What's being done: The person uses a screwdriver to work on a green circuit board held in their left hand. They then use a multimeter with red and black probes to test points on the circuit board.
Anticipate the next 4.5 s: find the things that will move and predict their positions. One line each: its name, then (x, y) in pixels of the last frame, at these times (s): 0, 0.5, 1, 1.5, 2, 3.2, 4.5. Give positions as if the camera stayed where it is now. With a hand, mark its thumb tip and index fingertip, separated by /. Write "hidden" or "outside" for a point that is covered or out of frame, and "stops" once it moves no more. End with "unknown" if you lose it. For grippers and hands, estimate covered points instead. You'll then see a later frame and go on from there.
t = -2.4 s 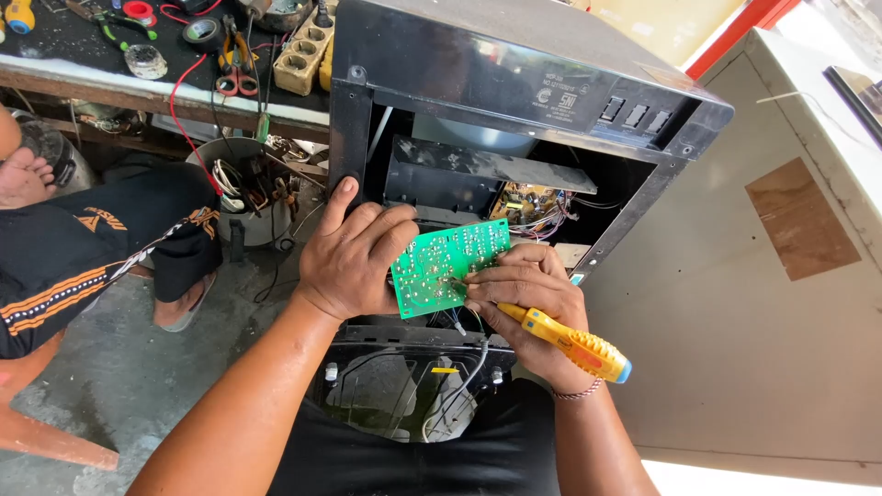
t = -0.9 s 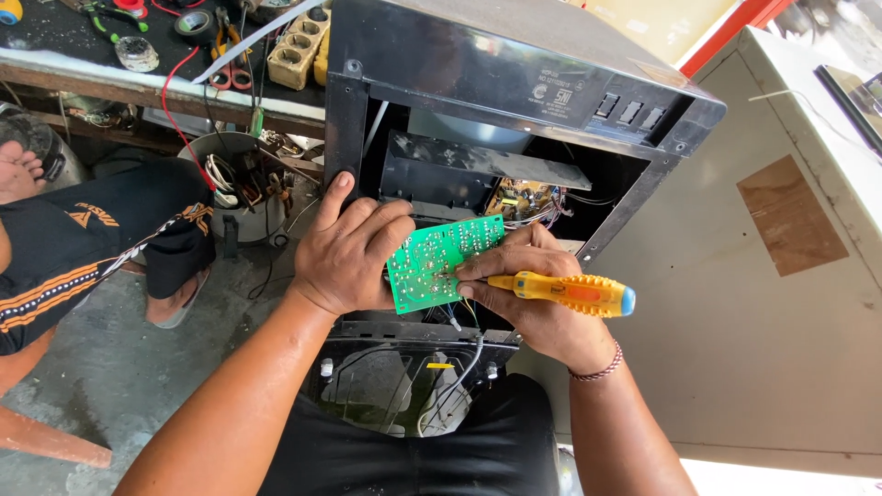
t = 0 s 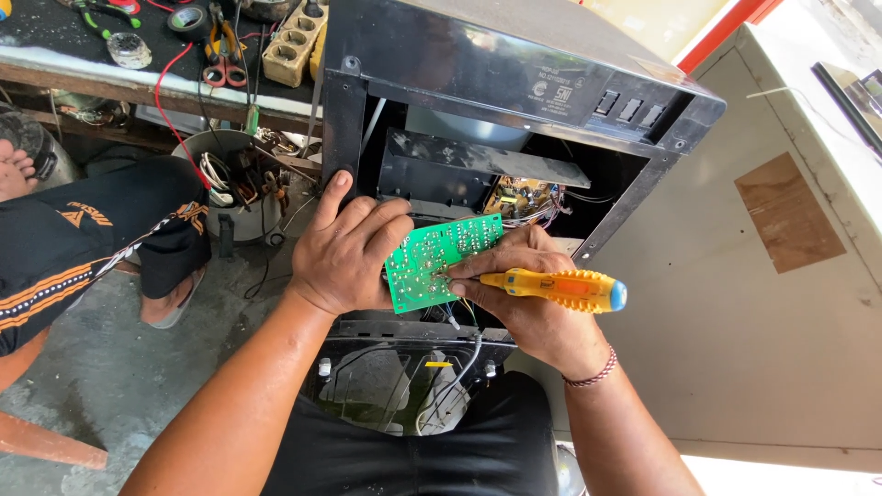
yellow screwdriver with blue cap: (540, 285) (545, 280) (545, 283) (543, 286) (546, 290) (528, 343) (518, 355)
right hand: (454, 288)/(455, 273) (459, 281)/(458, 263) (459, 283)/(460, 266) (456, 290)/(456, 273) (458, 293)/(458, 279) (450, 302)/(452, 295) (444, 302)/(446, 294)

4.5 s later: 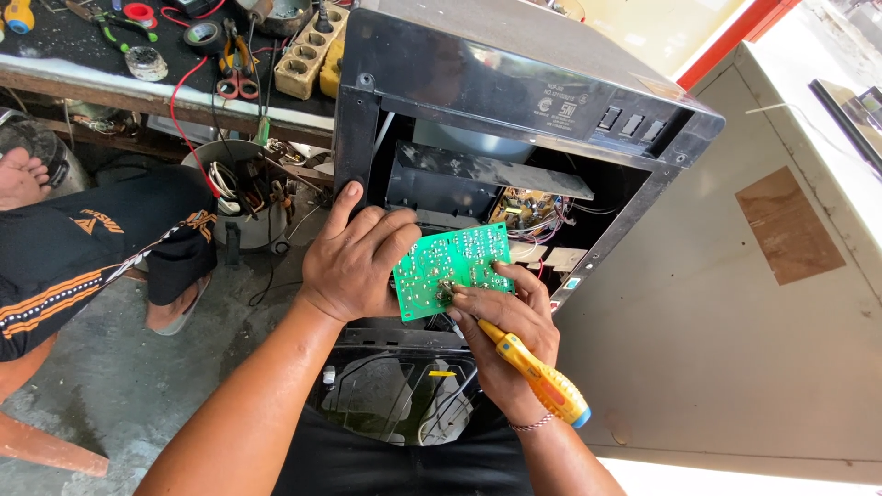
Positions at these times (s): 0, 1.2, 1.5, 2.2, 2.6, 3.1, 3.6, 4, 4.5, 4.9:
yellow screwdriver with blue cap: (524, 362) (530, 356) (553, 355) (533, 364) (520, 381) (534, 376) (523, 379) (534, 363) (546, 331) (550, 317)
right hand: (452, 310)/(454, 302) (454, 309)/(455, 301) (479, 307)/(484, 299) (462, 311)/(466, 306) (460, 317)/(461, 308) (466, 314)/(469, 313) (459, 316)/(464, 310) (462, 309)/(463, 303) (466, 304)/(470, 291) (465, 303)/(468, 287)

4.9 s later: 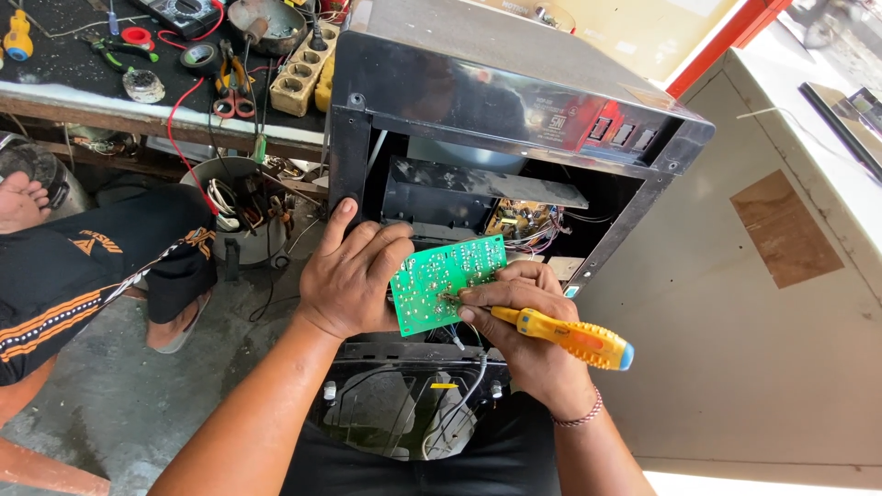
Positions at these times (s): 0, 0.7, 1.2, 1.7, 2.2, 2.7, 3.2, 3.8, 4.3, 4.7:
yellow screwdriver with blue cap: (547, 329) (574, 309) (542, 277) (542, 281) (538, 291) (543, 290) (545, 295) (541, 303) (572, 324) (589, 396)
right hand: (462, 317)/(465, 301) (472, 299)/(478, 284) (460, 284)/(470, 279) (457, 286)/(466, 283) (452, 288)/(461, 284) (457, 290)/(464, 287) (458, 292)/(465, 289) (457, 303)/(465, 300) (480, 312)/(482, 300) (522, 344)/(526, 330)

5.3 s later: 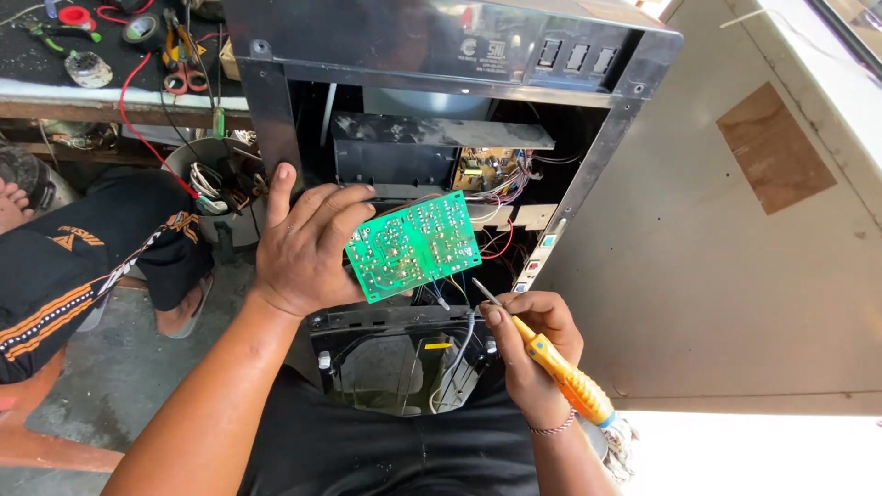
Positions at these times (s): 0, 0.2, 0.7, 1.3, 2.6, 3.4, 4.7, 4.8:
green circuit board: (413, 247) (416, 248) (414, 240) (414, 222) stops
yellow screwdriver with blue cap: (551, 361) (552, 359) (562, 357) (522, 286) stops
left hand: (401, 264)/(367, 212) (411, 312)/(374, 214) (404, 288)/(376, 200) (373, 266)/(399, 167) (395, 258)/(371, 166) (399, 265)/(376, 169) stops
right hand: (491, 315)/(509, 313) (494, 312)/(510, 306) (502, 307)/(517, 299) (448, 280)/(500, 245) (453, 269)/(495, 240) (457, 269)/(492, 239) (459, 265)/(486, 233) (459, 265)/(486, 234)

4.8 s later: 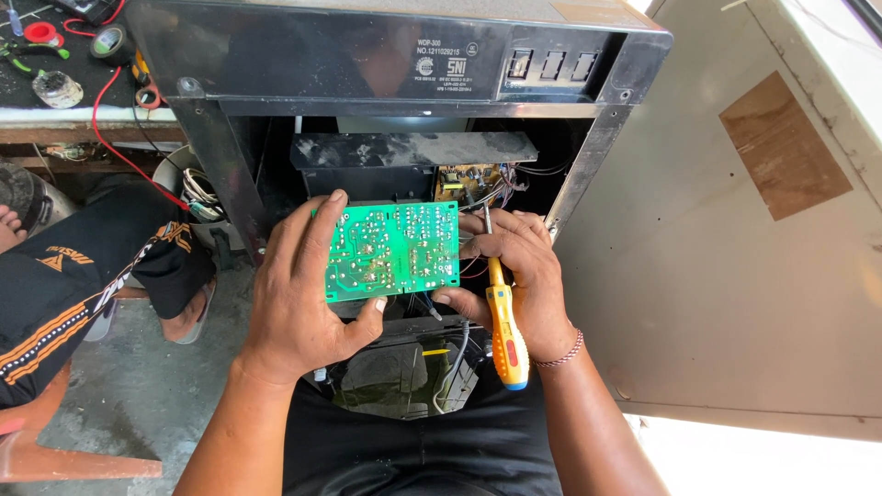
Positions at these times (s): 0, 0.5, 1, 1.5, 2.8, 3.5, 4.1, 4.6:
yellow screwdriver with blue cap: (502, 309) (502, 308) (501, 308) (502, 308) (578, 314) (536, 325) (546, 311) (548, 300)
left hand: (376, 295)/(339, 199) (376, 296)/(340, 199) (377, 296)/(338, 199) (376, 295)/(337, 199) (376, 295)/(339, 198) (380, 295)/(341, 199) (387, 298)/(342, 195) (410, 298)/(344, 196)
right hand: (434, 296)/(463, 259) (434, 295)/(463, 257) (432, 297)/(461, 257) (433, 296)/(462, 257) (517, 277)/(498, 238) (455, 288)/(459, 279) stops

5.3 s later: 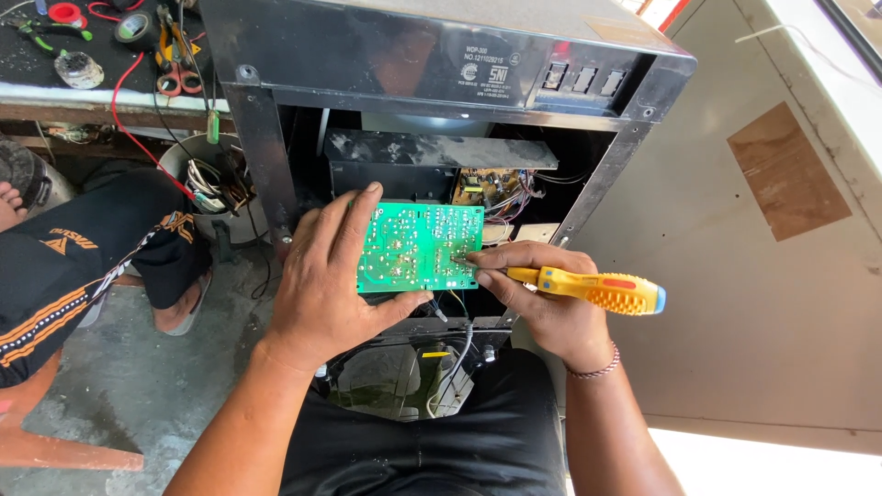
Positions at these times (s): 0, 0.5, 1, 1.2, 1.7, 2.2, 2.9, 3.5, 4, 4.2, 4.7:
yellow screwdriver with blue cap: (572, 284) (568, 309) (563, 317) (562, 318) (560, 319) (562, 318) (544, 337) (558, 309) (559, 302) (558, 301) (560, 289)
right hand: (480, 278)/(478, 263) (483, 283)/(490, 275) (480, 288)/(483, 281) (477, 287)/(480, 275) (480, 284)/(482, 277) (480, 287)/(484, 281) (464, 297)/(468, 290) (470, 289)/(473, 279) (470, 283)/(475, 272) (471, 284)/(476, 273) (470, 276)/(475, 269)

